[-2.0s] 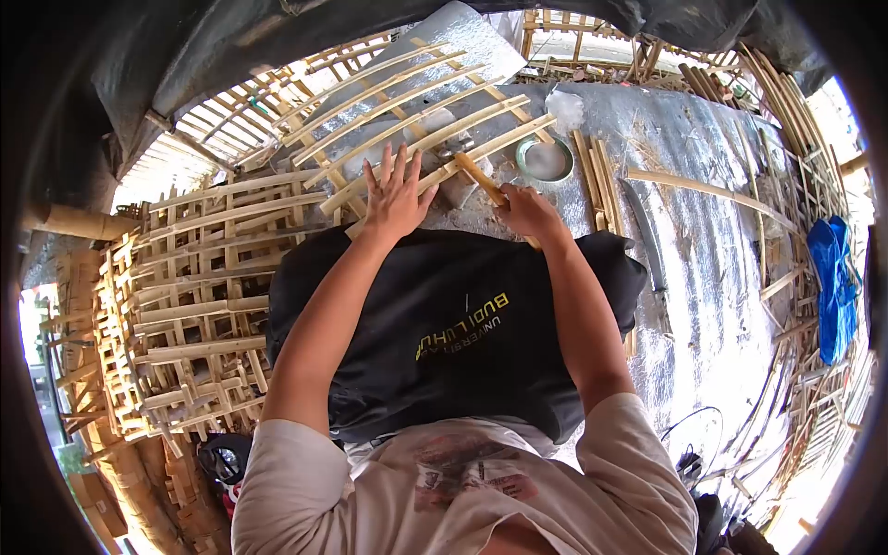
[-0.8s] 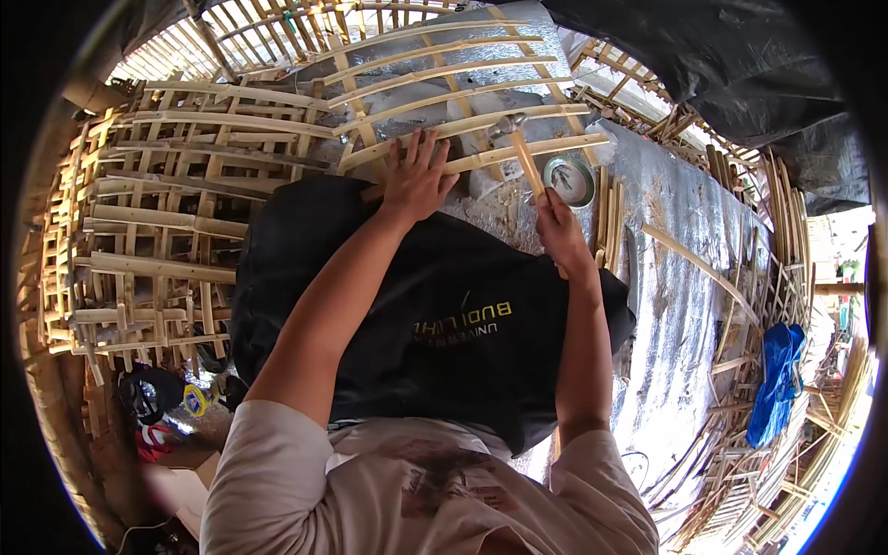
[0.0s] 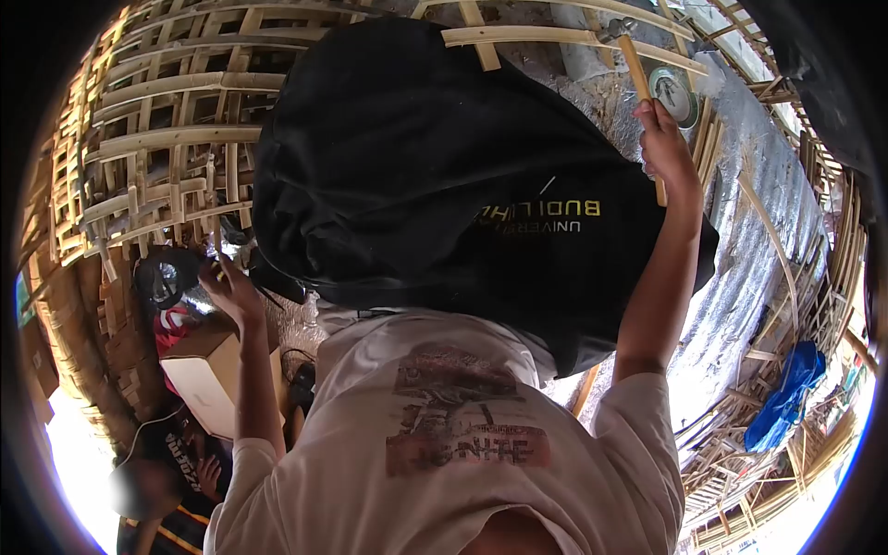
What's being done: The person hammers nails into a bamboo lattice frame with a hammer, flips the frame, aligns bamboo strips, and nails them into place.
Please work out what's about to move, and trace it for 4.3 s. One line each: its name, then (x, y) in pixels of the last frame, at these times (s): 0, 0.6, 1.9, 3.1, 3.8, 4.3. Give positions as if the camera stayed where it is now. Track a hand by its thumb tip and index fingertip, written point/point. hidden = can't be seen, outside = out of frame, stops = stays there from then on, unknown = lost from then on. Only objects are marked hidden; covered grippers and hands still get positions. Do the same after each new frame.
bamboo lattice frame: (583, 14) (583, 14) (583, 14) (583, 14) outside outside
left hand: (227, 252)/(215, 255) (272, 250)/(255, 287) (278, 255)/(250, 288) (240, 206)/(204, 209) (572, 11)/outside (557, 6)/outside

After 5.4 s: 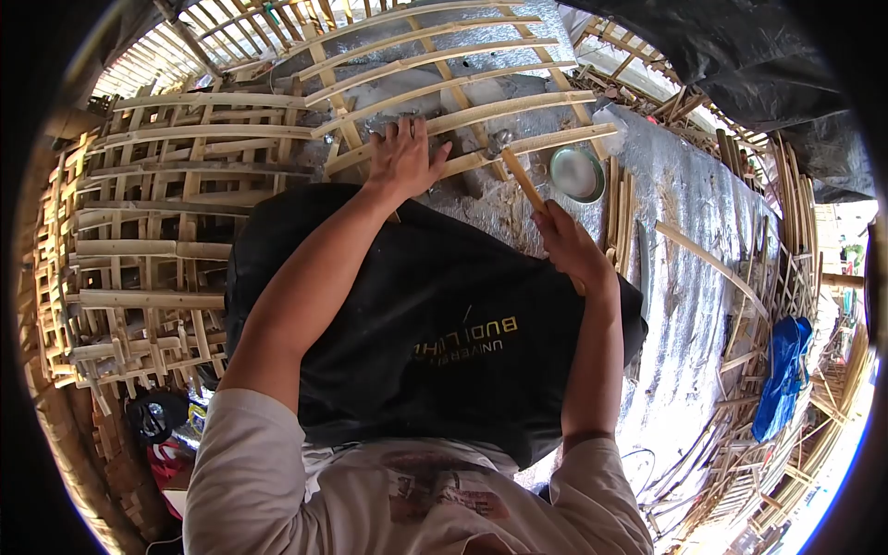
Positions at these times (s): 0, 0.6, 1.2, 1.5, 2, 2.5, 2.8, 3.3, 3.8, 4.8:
wooden-handled hammer: (530, 193) (531, 194) (546, 182) (582, 188) (578, 208) (565, 203) (563, 204) (565, 203) (567, 201) (600, 218)
right hand: (538, 218)/(541, 218) (538, 215)/(541, 215) (557, 195)/(545, 215) (593, 187)/(575, 199) (584, 202)/(574, 205) (568, 196)/(548, 194) (565, 195)/(550, 200) (568, 194)/(552, 198) (571, 192)/(556, 197) (594, 209)/(591, 204)

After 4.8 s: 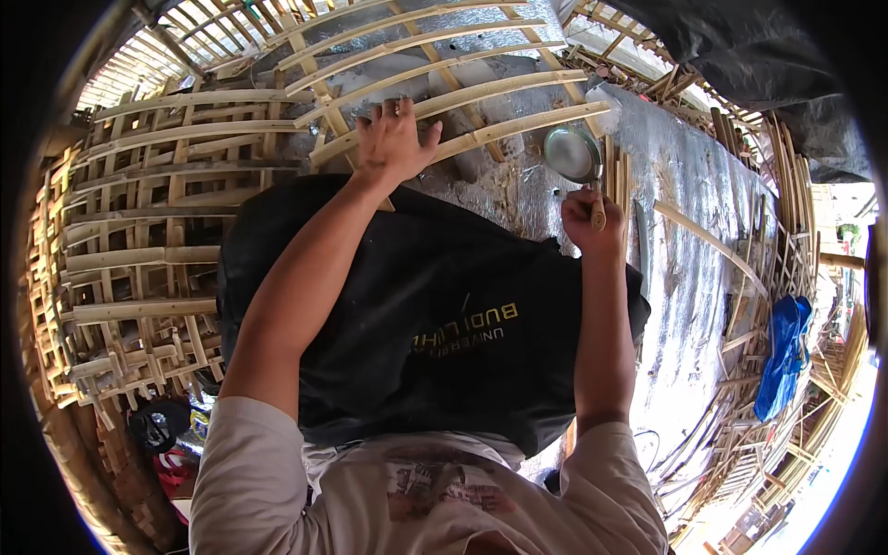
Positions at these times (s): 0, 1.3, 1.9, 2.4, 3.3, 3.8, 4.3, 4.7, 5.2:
wooden-handled hammer: (598, 198) (609, 165) (534, 171) (538, 178) (538, 177) (535, 167) (538, 167) (561, 153) (654, 156)
bamboo lattice frame: (437, 65) (435, 65) (425, 65) (412, 100) (412, 100) (439, 57) (439, 63) (437, 64) (422, 26)
left hand: (434, 126)/(404, 103) (434, 128)/(406, 101) (437, 130)/(407, 97) (191, 419)/(195, 420) (425, 137)/(406, 105) (436, 54)/(413, 70) (436, 58)/(407, 75) (435, 55)/(406, 67) (426, 19)/(382, 37)
right hand: (591, 190)/(588, 184) (605, 161)/(586, 171) (538, 195)/(546, 190) (532, 189)/(543, 191) (534, 193)/(543, 185) (538, 193)/(545, 190) (543, 191)/(551, 190) (559, 174)/(567, 176) (640, 173)/(631, 186)

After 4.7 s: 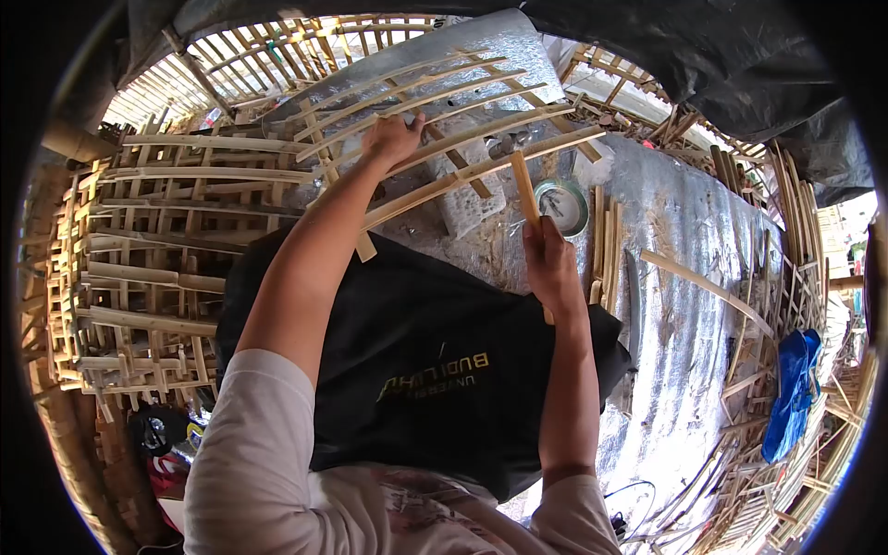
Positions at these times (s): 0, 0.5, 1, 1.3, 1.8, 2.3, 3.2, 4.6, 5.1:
wooden-handled hammer: (530, 208) (621, 204) (680, 267) (662, 226) (681, 111) (688, 191) (663, 246) (687, 237) (767, 286)
bamboo lattice frame: (427, 122) (408, 88) (304, 130) (283, 187) (324, 199) (381, 227) (413, 236) (427, 194) (499, 213)
left hand: (423, 114)/(400, 125) (408, 82)/(373, 99) (265, 109)/(248, 116) (231, 171)/(221, 153) (238, 214)/(212, 165) (295, 231)/(262, 179) (370, 162)/(326, 138) (387, 96)/(367, 106) (496, 184)/(421, 99)
right hand: (528, 229)/(537, 231) (607, 223)/(600, 237) (676, 247)/(668, 254) (636, 222)/(640, 229) (625, 109)/(643, 79) (623, 211)/(649, 180) (613, 242)/(647, 235) (665, 195)/(654, 181) (750, 244)/(745, 226)

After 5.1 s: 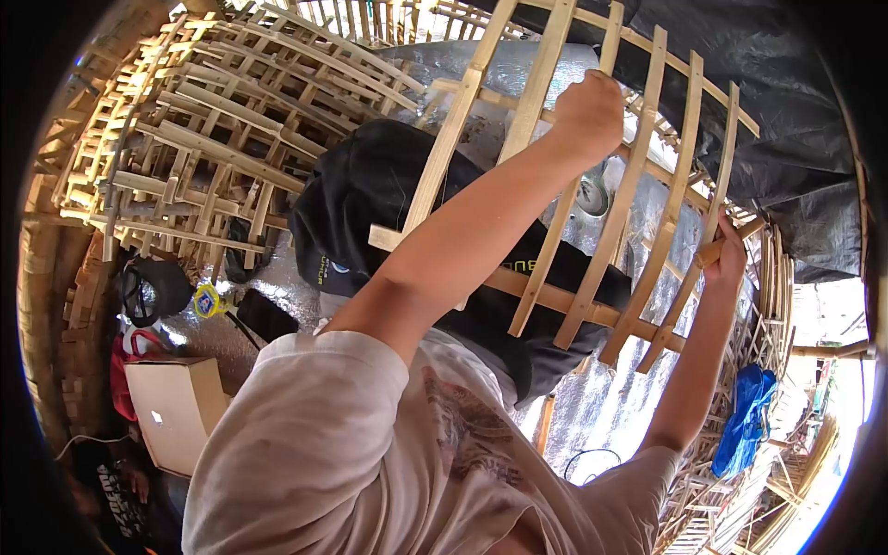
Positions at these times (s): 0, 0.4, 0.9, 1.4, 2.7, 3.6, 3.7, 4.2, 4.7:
wooden-handled hammer: (730, 240) (710, 220) (596, 163) (560, 218) (537, 159) (538, 154) stops
bamboo lattice frame: (597, 150) (601, 111) (562, 68) (536, 110) (539, 102) stops
left hand: (609, 130)/(588, 82) (641, 51)/(637, 48) (577, 45)/(572, 44) (573, 101)/(570, 99) (440, 62)/(440, 54) (288, 285)/(292, 271) (303, 292)/(305, 266) (448, 156)/(442, 144) (505, 137)/(508, 125)
right hand: (720, 211)/(718, 206) (701, 189)/(697, 184) (594, 143)/(589, 144) (547, 210)/(549, 216) (535, 180)/(547, 162) stops

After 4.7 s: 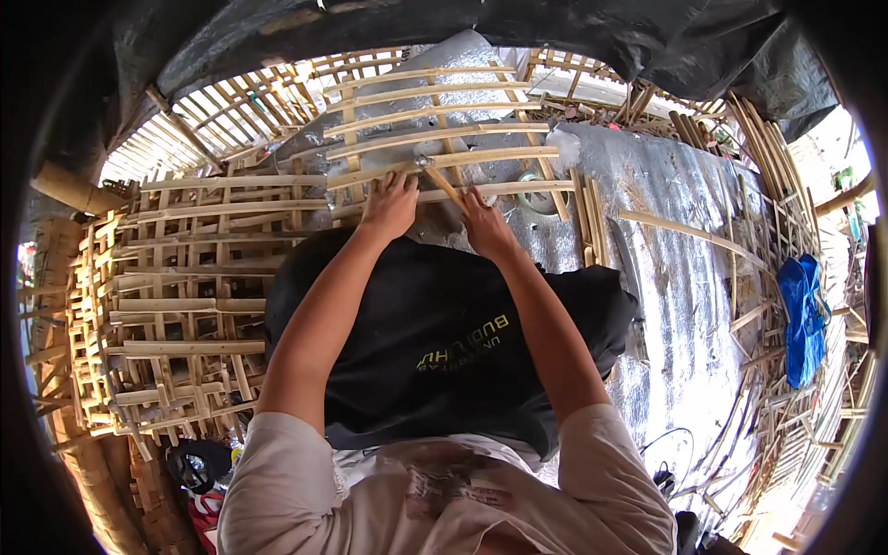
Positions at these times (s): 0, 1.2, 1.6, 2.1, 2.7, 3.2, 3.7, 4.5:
wooden-handled hammer: (451, 191) (505, 185) (485, 205) (486, 209) (486, 207) (483, 210) (487, 202) (470, 258)
left hand: (414, 195)/(412, 179) (429, 206)/(417, 207) stops
right hand: (466, 216)/(466, 191) (506, 212)/(511, 185) (478, 223)/(487, 207) (477, 227)/(483, 216) (477, 228)/(477, 217) (473, 231)/(474, 219) (490, 226)/(489, 203) (486, 274)/(480, 259)

